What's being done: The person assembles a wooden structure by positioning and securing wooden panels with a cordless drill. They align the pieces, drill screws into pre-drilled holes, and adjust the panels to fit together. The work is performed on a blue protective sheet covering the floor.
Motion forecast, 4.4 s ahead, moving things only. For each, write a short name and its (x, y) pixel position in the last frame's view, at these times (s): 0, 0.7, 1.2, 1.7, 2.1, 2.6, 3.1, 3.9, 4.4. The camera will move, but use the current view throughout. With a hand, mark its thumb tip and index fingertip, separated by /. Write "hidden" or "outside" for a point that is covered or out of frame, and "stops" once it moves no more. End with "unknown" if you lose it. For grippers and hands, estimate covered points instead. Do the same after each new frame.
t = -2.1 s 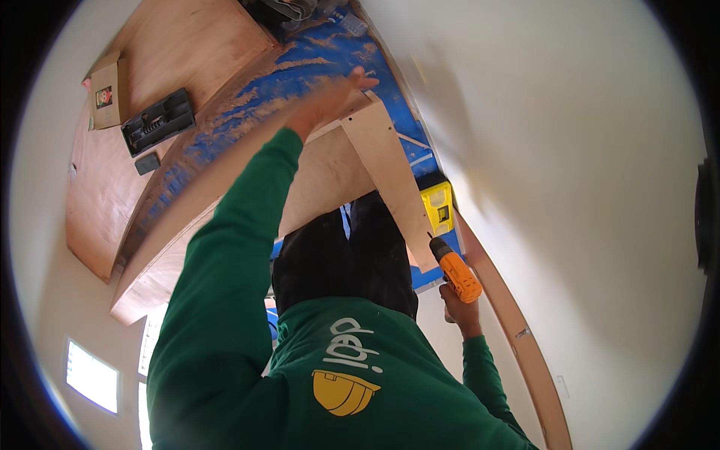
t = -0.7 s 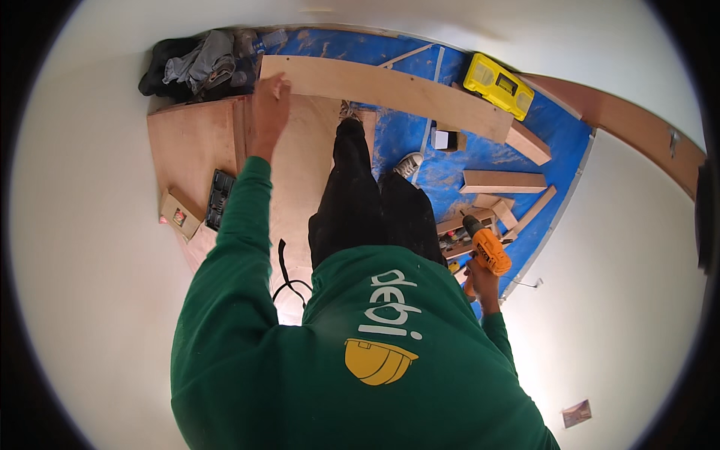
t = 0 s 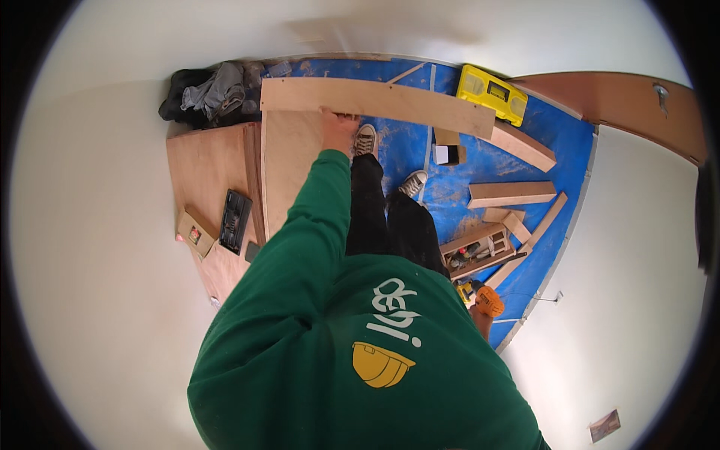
orange cordless drill: (486, 301) (468, 282) (466, 289) (445, 302) (438, 279) (426, 275) (436, 278) (455, 248) (457, 218)
small dark screw: hidden hidden hidden hidden hidden hidden hidden (446, 190) (364, 137)
left hand: (318, 106)/(337, 102) (331, 121)/(345, 122) (344, 82)/(332, 91) (343, 79)/(327, 83) (416, 156)/(415, 151) (446, 161)/(452, 157) (441, 148)/(444, 147) (444, 183)/(445, 184) (361, 142)/(366, 141)
right hand: (471, 308)/(475, 303) (448, 294)/(453, 286) (444, 296)/(449, 290) (423, 302)/(430, 297) (429, 280)/(438, 277) (434, 276)/(439, 270) (442, 278)/(447, 274) (453, 254)/(460, 248) (446, 227)/(453, 218)

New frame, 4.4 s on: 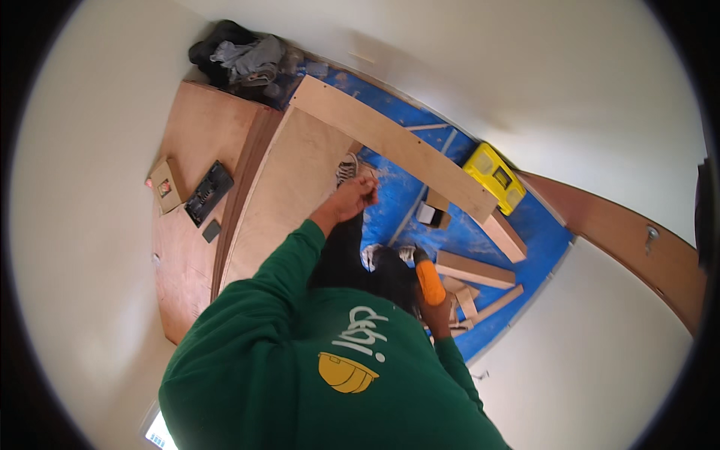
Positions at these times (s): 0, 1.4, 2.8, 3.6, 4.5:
orange cordless drill: (429, 280) (424, 279) (429, 208) (423, 163) (402, 146)
small dark screw: (374, 175) hidden (352, 140) (362, 140) (365, 138)
left hand: (369, 179)/(374, 180) (379, 146)/(375, 149) (352, 142)/(347, 144) (356, 133)/(361, 134) (360, 135)/(363, 133)
right hand: (416, 285)/(425, 279) (416, 284)/(407, 280) (410, 235)/(409, 224) (418, 190)/(415, 175) (396, 167)/(395, 158)

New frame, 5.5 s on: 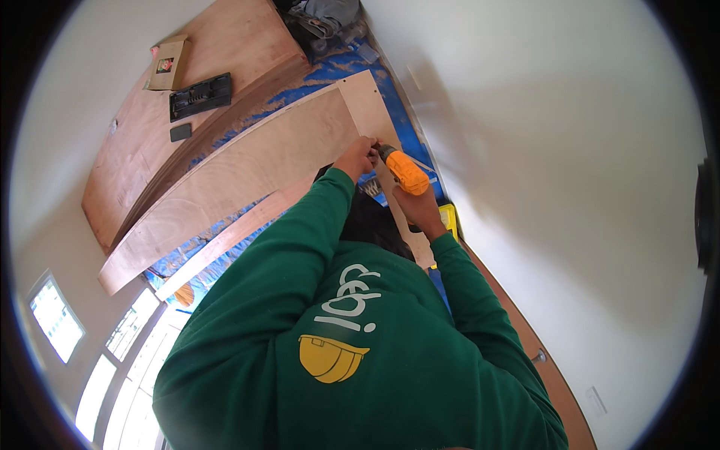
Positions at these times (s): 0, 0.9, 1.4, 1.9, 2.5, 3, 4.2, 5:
orange cordless drill: (405, 172) (378, 175) (378, 179) (390, 177) (394, 172) (398, 171) (396, 177) (391, 182)
left hand: (374, 138)/(380, 141) (358, 137)/(363, 139) (356, 139)/(360, 141) (364, 139)/(369, 143) (368, 140)/(372, 142) (369, 140)/(370, 141) (359, 111)/(337, 92) (362, 109)/(336, 91)
right hand: (397, 186)/(397, 178) (376, 191)/(381, 186) (375, 192)/(381, 182) (384, 191)/(390, 181) (389, 184)/(391, 176) (391, 183)/(393, 175) (387, 190)/(394, 179) (387, 193)/(399, 184)

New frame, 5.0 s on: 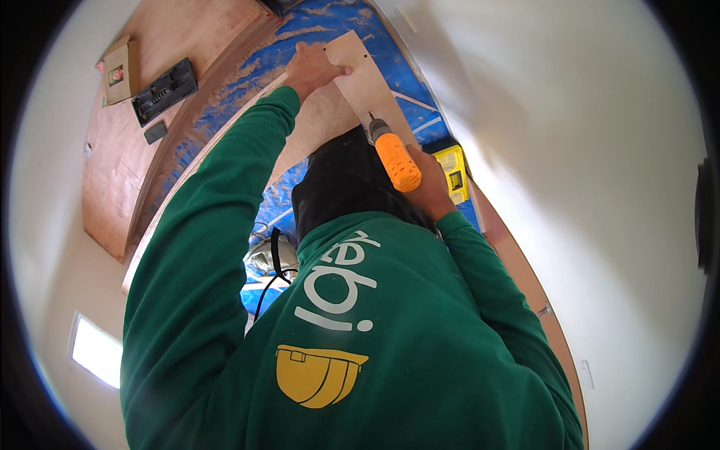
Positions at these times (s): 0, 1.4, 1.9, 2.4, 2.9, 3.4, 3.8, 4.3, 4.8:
orange cordless drill: (395, 159) (416, 188) (438, 197) (428, 203) (415, 195) (416, 188) (418, 188) (420, 186) (426, 181)
left hand: (349, 71)/(315, 51) (307, 117)/(308, 129) (332, 103)/(337, 114) (352, 114)/(353, 115) (317, 103)/(317, 105) (305, 100)/(304, 102) (286, 83)/(285, 84) (334, 110)/(335, 111) (355, 107)/(358, 110)
right hand: (392, 172)/(404, 161) (409, 200)/(416, 189) (428, 212)/(430, 201) (421, 218)/(429, 203) (411, 207)/(414, 199) (414, 199)/(413, 195) (416, 200)/(418, 197) (418, 197)/(422, 197) (424, 198)/(426, 192)

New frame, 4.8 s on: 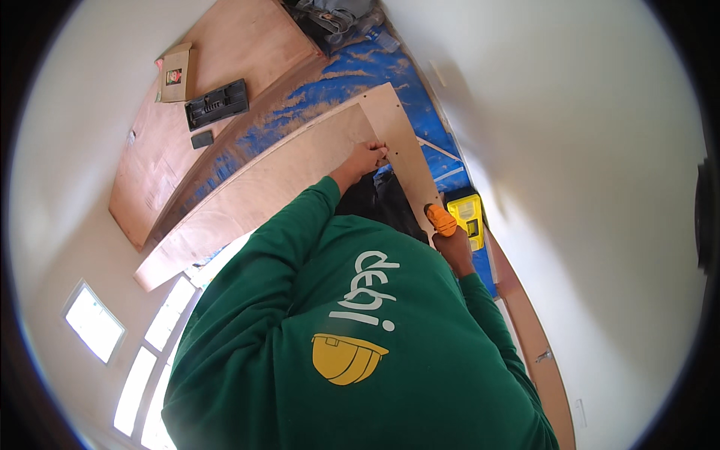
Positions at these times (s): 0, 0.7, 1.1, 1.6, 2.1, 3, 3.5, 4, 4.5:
orange cordless drill: (441, 219) (434, 222) (434, 219) (438, 216) (438, 215) (443, 216) (451, 198) (437, 146) (434, 139)
left hand: (385, 149)/(388, 152) (399, 130)/(401, 133) (403, 126)/(406, 129) (398, 114)/(400, 118) (392, 112)/(397, 116) (393, 116)/(397, 119) (392, 112)/(395, 114) stops
right hand: (437, 235)/(440, 230) (431, 237)/(436, 232) (427, 230)/(435, 233) (433, 234)/(438, 233) (434, 233)/(439, 230) (439, 234)/(441, 229) (436, 215)/(439, 210) (422, 163)/(423, 157) (420, 156)/(421, 147)

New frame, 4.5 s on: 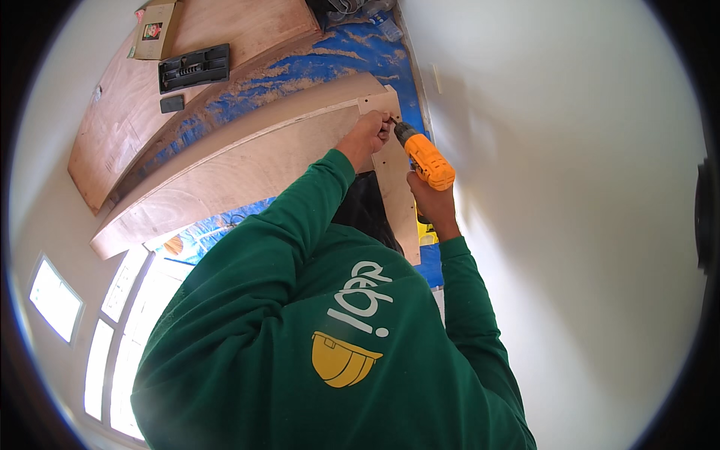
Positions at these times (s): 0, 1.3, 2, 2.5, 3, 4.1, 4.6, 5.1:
orange cordless drill: (428, 160) (422, 146) (428, 142) (395, 135) (442, 172) (436, 149) stops
left hand: (386, 113)/(388, 115) (384, 112)/(378, 119) (370, 127)/(351, 95) (368, 130)/(353, 93) (356, 120)/(357, 104) (377, 119)/(390, 110) stops
right hand: (411, 174)/(412, 164) (414, 163)/(417, 156) (417, 159)/(422, 153) (401, 152)/(406, 141) (425, 186)/(428, 179) (422, 168)/(422, 157) stops

